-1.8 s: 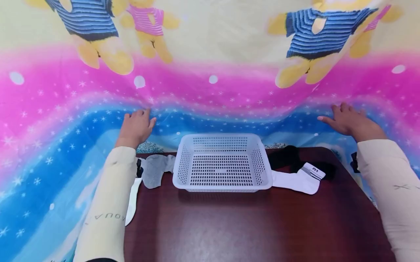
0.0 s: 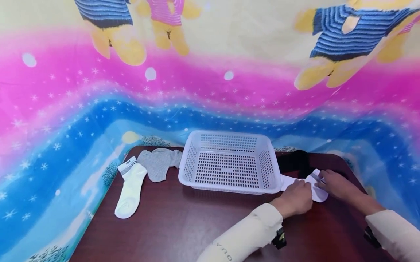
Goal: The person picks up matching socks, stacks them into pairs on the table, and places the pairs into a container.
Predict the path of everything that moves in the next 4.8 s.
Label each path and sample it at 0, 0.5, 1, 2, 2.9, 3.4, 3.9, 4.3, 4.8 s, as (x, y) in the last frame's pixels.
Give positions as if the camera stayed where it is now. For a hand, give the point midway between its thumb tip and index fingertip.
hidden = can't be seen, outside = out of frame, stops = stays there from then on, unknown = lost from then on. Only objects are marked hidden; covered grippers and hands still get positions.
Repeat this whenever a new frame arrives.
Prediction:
white sock with black stripes: (311, 187) (306, 188) (307, 188) (310, 190) (314, 210) (285, 225) (243, 224) (234, 219) (232, 218)
left hand: (312, 193) (293, 192) (287, 180) unknown
right hand: (321, 183) (320, 186) (326, 179) (334, 181) (330, 189) (309, 209) (274, 216) (265, 209) (250, 215)

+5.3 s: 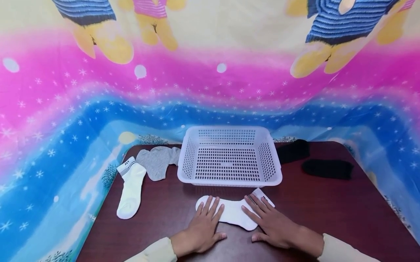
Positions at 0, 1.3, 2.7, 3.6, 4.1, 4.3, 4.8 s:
right hand: (250, 223) (261, 226) (250, 208) (250, 209) (241, 230) (247, 228) (259, 216)

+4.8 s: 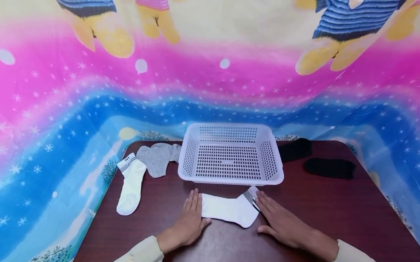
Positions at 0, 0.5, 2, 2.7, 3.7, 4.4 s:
white sock with black stripes: (132, 184) (132, 184) (133, 180) (142, 192) (142, 202) (143, 207)
left hand: (209, 207) (210, 211) (132, 203) (136, 222) (124, 234) (117, 232)
right hand: (260, 215) (256, 214) (182, 200) (139, 200) (146, 199) (152, 197)

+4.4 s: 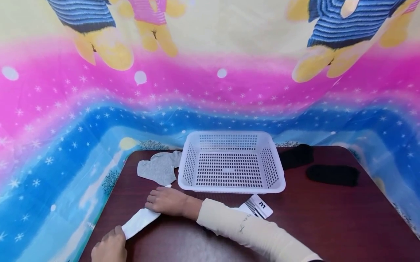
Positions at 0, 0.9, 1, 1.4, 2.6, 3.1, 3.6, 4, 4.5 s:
white sock with black stripes: (143, 218) (218, 230) (224, 235) (239, 253) (237, 253) (238, 253) (237, 253) (240, 253) (240, 252)
left hand: (116, 244) (185, 231) (195, 236) (215, 258) outside outside outside (213, 248) (209, 247)
right hand: (152, 207) (238, 223) (248, 229) outside (259, 255) outside outside (265, 244) (270, 240)

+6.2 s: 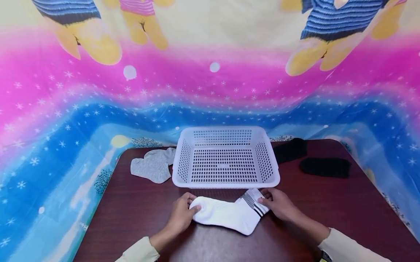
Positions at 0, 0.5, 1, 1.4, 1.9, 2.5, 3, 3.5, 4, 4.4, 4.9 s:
left hand: (200, 205) (198, 205) (208, 211) (211, 211) (206, 207) (212, 215) (201, 202) (197, 203) (196, 204) (198, 208) (199, 212)
right hand: (262, 198) (261, 198) (253, 206) (239, 218) (248, 213) (245, 218) (260, 199) (261, 196) (260, 197) (258, 201) (260, 207)

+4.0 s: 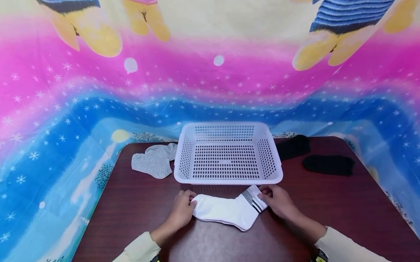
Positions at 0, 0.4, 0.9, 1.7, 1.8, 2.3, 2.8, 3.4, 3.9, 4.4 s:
white sock with black stripes: (231, 214) (231, 215) (233, 219) (240, 225) (241, 221) (237, 201) (233, 177) (228, 153) (228, 154) (228, 157)
white sock with black stripes: (232, 210) (231, 212) (233, 217) (240, 222) (240, 218) (236, 198) (232, 174) (229, 150) (227, 151) (227, 155)
left hand: (197, 201) (200, 204) (201, 209) (206, 210) (206, 206) (199, 183) (194, 156) (196, 134) (202, 139) (202, 144)
right hand: (262, 194) (260, 198) (263, 204) (272, 208) (274, 204) (272, 182) (267, 157) (257, 134) (247, 138) (250, 144)

